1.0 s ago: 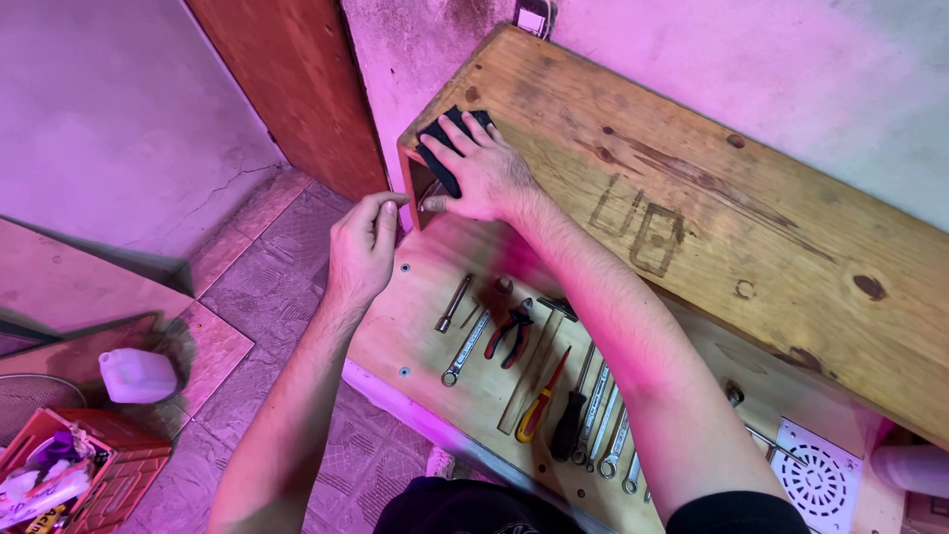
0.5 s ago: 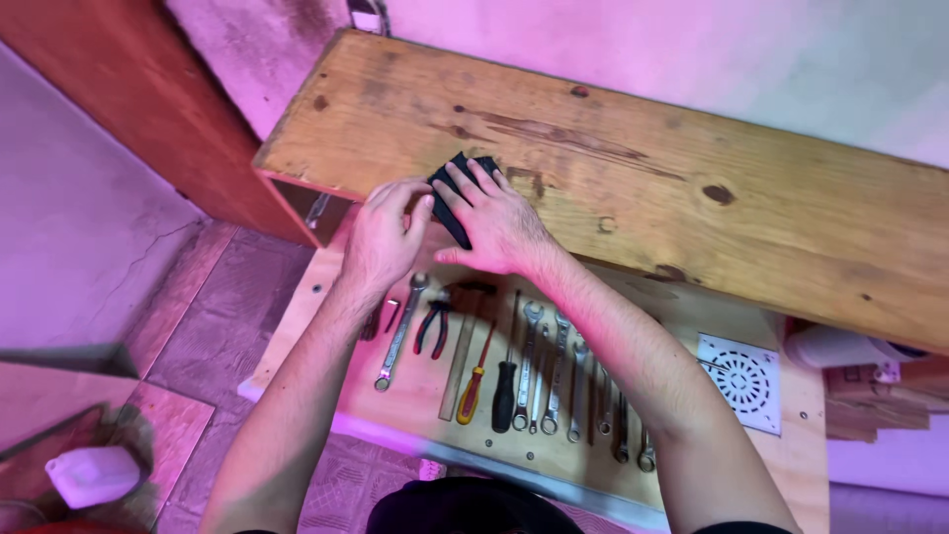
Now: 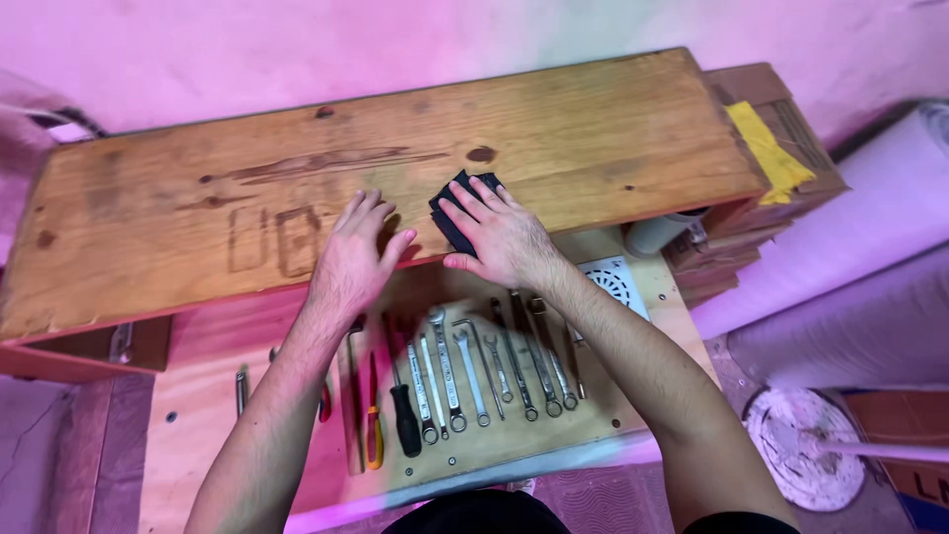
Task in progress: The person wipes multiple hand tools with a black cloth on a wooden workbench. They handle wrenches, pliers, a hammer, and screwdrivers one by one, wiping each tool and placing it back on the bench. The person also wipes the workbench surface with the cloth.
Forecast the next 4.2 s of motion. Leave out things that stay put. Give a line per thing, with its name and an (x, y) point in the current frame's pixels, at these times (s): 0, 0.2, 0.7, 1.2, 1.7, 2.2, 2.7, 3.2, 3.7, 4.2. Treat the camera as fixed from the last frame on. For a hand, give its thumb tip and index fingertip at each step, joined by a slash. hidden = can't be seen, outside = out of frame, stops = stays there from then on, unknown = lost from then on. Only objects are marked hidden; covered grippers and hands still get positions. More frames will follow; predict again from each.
black cloth: (464, 209) (561, 186) (709, 157) (658, 174) (462, 206) (285, 253) (63, 310) (95, 431) (378, 428) (468, 434)
left hand: (412, 232)/(393, 205) (431, 240)/(405, 206) (417, 236)/(400, 204) (415, 234)/(402, 206) (370, 318)/(359, 291) (280, 452)/(239, 436) (282, 463)/(255, 450) (194, 466)/(208, 450) (374, 410)/(376, 402) (451, 401)/(462, 421)
right hand: (442, 264)/(442, 203) (531, 226)/(537, 179) (683, 176)/(689, 143) (619, 200)/(641, 156) (441, 257)/(442, 199) (281, 321)/(274, 243) (78, 375)/(53, 295) (104, 408)/(89, 398) (392, 430)/(393, 417) (508, 422)/(502, 423)

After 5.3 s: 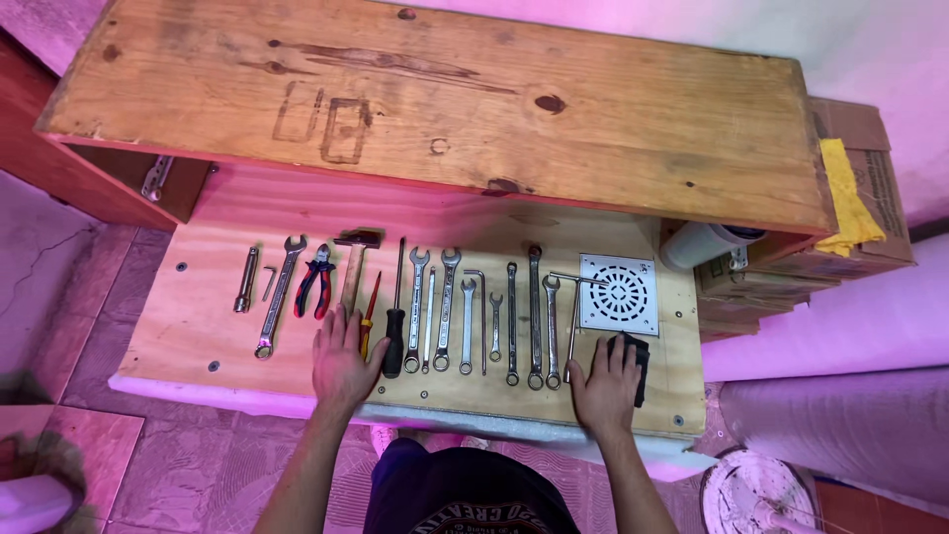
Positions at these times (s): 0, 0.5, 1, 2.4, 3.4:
left hand: (388, 339)/(357, 311) (387, 337)/(367, 314) (374, 330)/(349, 300) (376, 410)/(346, 323) (344, 445)/(328, 456)
right hand: (570, 361)/(602, 339) (575, 360)/(601, 340) (570, 358)/(591, 331) (416, 413)/(476, 339) (473, 453)/(481, 464)

